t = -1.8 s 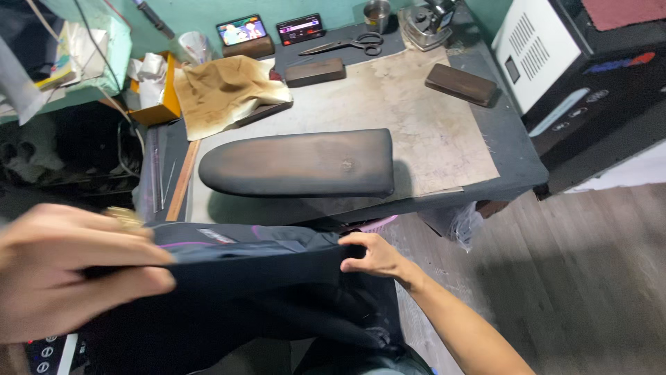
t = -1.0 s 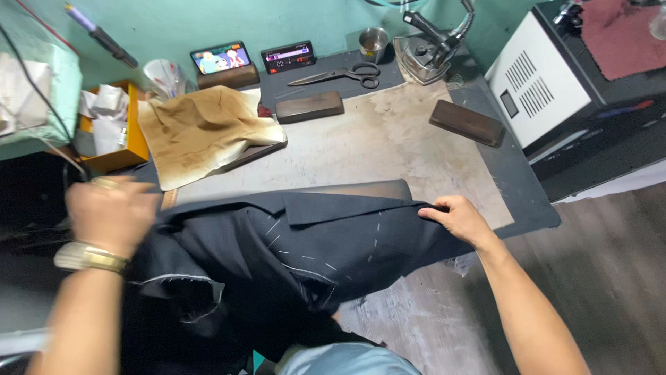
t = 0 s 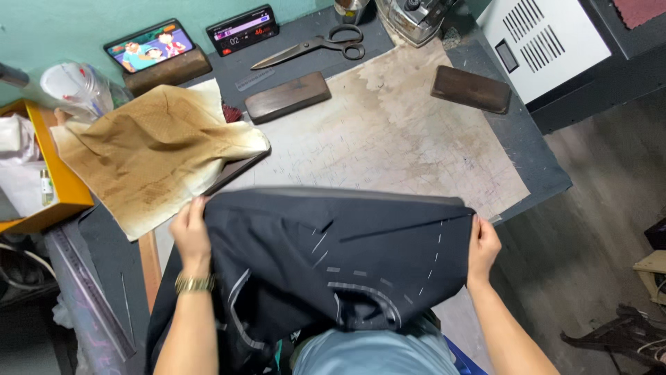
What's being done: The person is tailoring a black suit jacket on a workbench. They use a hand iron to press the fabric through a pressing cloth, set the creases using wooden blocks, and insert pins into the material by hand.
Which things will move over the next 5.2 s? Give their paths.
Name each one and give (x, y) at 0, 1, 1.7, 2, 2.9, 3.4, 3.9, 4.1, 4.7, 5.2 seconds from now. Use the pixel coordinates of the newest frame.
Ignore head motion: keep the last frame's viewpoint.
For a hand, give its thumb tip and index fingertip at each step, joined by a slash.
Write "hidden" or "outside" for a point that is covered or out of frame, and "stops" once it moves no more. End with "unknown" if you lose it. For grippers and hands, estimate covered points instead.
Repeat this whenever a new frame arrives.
black suit jacket: (307, 260) (295, 258) (348, 241) (343, 228) (329, 219) (321, 203) stops
left hand: (199, 200)/(208, 211) (153, 221)/(131, 224) (211, 192)/(194, 219) (197, 164)/(180, 189) (279, 204)/(274, 182) (290, 233)/(288, 221) unknown
right hand: (475, 218)/(464, 225) (454, 197)/(468, 198) (500, 180)/(514, 201) (497, 173)/(513, 197) (453, 220)/(450, 208) (493, 154)/(486, 153) (459, 122)/(456, 118) (441, 133)/(448, 118) stops

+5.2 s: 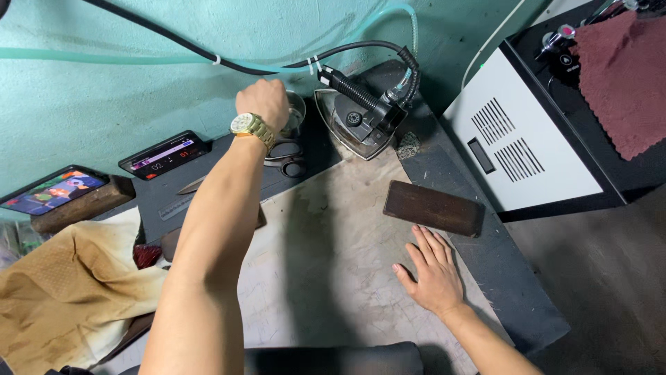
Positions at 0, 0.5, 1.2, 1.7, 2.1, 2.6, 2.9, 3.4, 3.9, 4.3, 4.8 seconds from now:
black suit jacket: (78, 371) (78, 371) outside outside outside outside outside outside outside outside outside
left hand: (273, 99)/(275, 108) (294, 139)/(286, 126) outside outside outside outside outside outside outside outside outside
right hand: (395, 268)/(406, 245) (398, 268)/(409, 248) outside outside outside outside outside (429, 371)/(429, 374) (433, 363)/(434, 361) stops

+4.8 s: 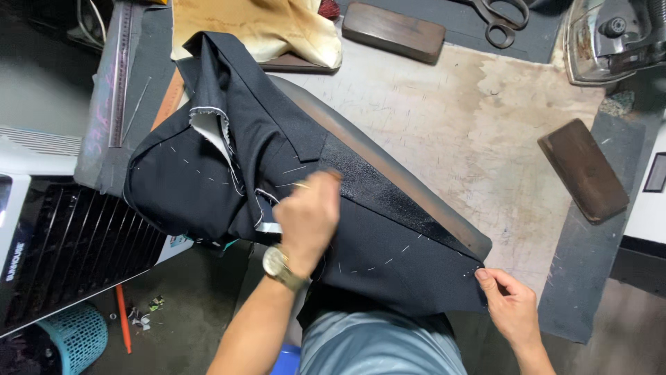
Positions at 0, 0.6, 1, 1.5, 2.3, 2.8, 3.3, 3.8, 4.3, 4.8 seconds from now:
black suit jacket: (276, 182) (309, 211) (301, 194) (297, 196) (294, 156) (299, 212) (304, 195) (300, 191) (314, 206) (292, 195)
small brown water dauber: (335, 175) (305, 140) (289, 106) (298, 101) (323, 165) (330, 139) (284, 108) (279, 98) (314, 148) (418, 229)
left hand: (345, 188)/(343, 195) (310, 146)/(309, 150) (287, 107)/(278, 118) (304, 117)/(292, 123) (321, 162)/(317, 167) (322, 131)/(314, 139) (285, 113)/(282, 118) (271, 98)/(262, 104) (320, 156)/(307, 165) (403, 229)/(408, 223)
right hand: (479, 275)/(476, 276) (479, 277)/(475, 277) (485, 282)/(481, 284) (493, 284)/(489, 291) (490, 281)/(484, 289) (491, 285)/(485, 299) (496, 292)/(493, 302) (492, 289)/(487, 300) (488, 286)/(481, 296) (482, 285)/(477, 287)

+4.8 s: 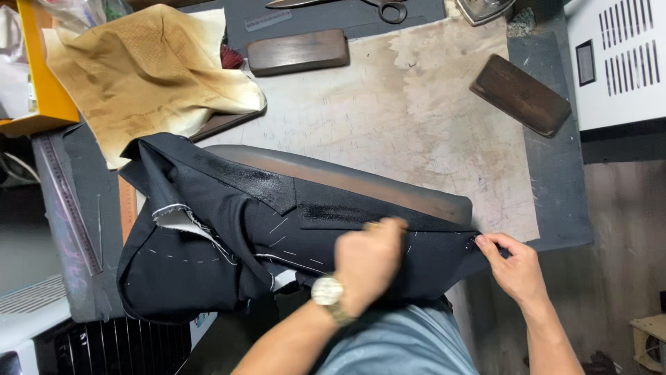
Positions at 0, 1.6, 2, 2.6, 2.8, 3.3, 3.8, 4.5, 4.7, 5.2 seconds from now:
steam iron with black handle: (485, 10) (485, 10) outside (504, 27) (458, 109) (421, 112) (420, 105) (422, 87) stops
left hand: (389, 231)/(391, 223) (308, 49)/(308, 50) outside (262, 355)/(272, 352) (195, 296)/(207, 290) (179, 175)/(185, 177) (215, 105)/(218, 105) (199, 187)/(204, 185) (239, 241)/(247, 237) (302, 236)/(303, 225)
right hand: (481, 241)/(478, 244) (543, 146)/(541, 141) outside outside (458, 89)/(457, 66) (443, 116)/(444, 100) (429, 99)/(435, 81) (421, 87)/(426, 69) (416, 95)/(418, 82) (308, 209)/(302, 205)

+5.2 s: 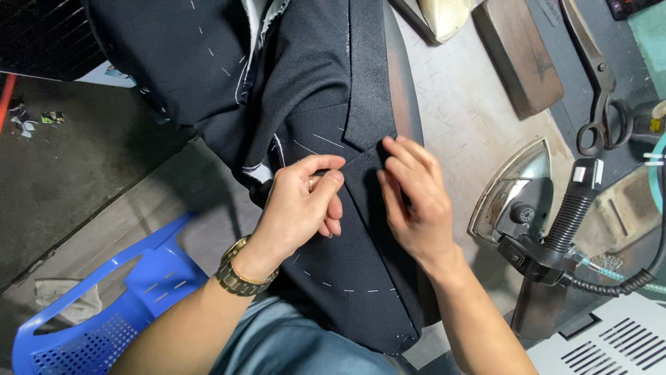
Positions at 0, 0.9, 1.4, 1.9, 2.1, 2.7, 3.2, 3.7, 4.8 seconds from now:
black suit jacket: (302, 130) (303, 130) (304, 126) (301, 125) (303, 124) (306, 125) (301, 148) (299, 154) (388, 150)
stained tan pressing cloth: (442, 16) (442, 16) (442, 16) (442, 16) (442, 16) (442, 16) (442, 16) (442, 16) (560, 82)
left hand: (337, 174)/(344, 165) (350, 177)/(352, 182) (340, 177)/(342, 181) (353, 178)/(349, 183) (356, 173)/(356, 177) (346, 177)/(343, 182) (290, 146)/(296, 138) (384, 155)/(433, 110) (490, 85)/(588, 36)
right hand: (382, 169)/(386, 161) (372, 148)/(378, 131) (370, 149)/(375, 129) unknown

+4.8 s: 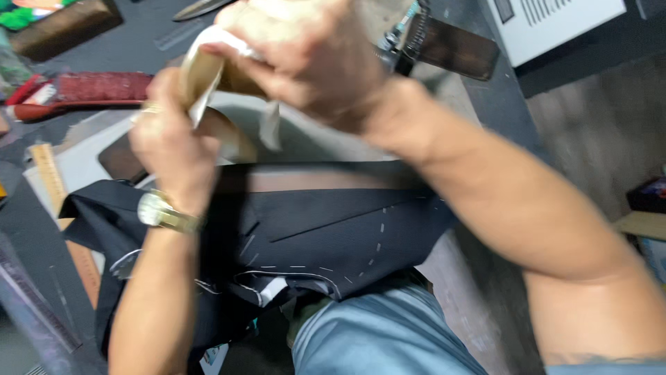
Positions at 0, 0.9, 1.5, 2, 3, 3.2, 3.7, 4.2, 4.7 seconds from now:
stained tan pressing cloth: (219, 73) (319, 221) (296, 209) (296, 209) (296, 209) (296, 209) (296, 209) (294, 211) (307, 195)
dark wooden block: (458, 50) (443, 46) (418, 197) (351, 218) (167, 268) (167, 263) (212, 105) (227, 126) (227, 126)
steam iron with black handle: (393, 47) (393, 47) (393, 47) (348, 64) (372, 175) (340, 184) (377, 177) (353, 191) (378, 182)
left hand: (211, 130)/(174, 75) (256, 268)/(265, 251) (411, 224)/(406, 182) (367, 247)/(346, 226) (192, 293)/(144, 283) (191, 286)/(141, 276) (218, 131)/(194, 100) (233, 252)/(217, 257) (219, 213)/(210, 221)
right hand: (229, 46)/(240, 43) (459, 92)/(469, 63) (440, 201)/(439, 164) (381, 87)/(367, 74) (337, 219)/(355, 191) (304, 236)/(326, 205) (340, 221)/(377, 202) (331, 223)/(348, 197) (324, 222)/(341, 200)

